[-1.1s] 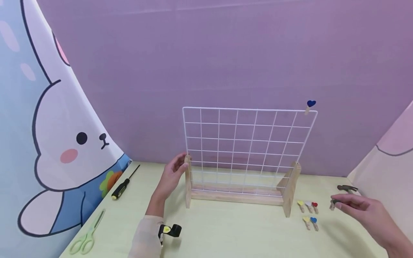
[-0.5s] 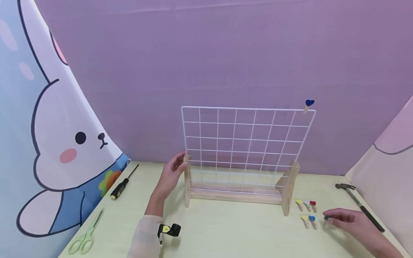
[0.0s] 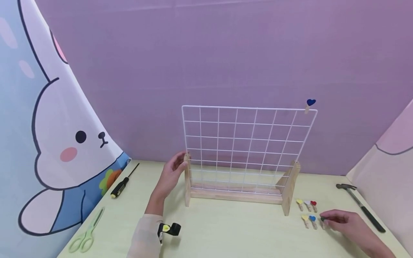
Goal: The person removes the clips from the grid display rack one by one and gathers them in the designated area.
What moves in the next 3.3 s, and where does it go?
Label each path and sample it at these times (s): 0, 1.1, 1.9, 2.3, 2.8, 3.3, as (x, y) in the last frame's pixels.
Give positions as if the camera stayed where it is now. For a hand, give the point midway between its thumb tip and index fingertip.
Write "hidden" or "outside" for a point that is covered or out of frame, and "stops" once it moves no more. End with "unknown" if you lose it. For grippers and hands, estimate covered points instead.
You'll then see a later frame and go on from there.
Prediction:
right hand: (323, 220) (319, 219) (328, 207) (339, 164) (336, 119) (322, 102)

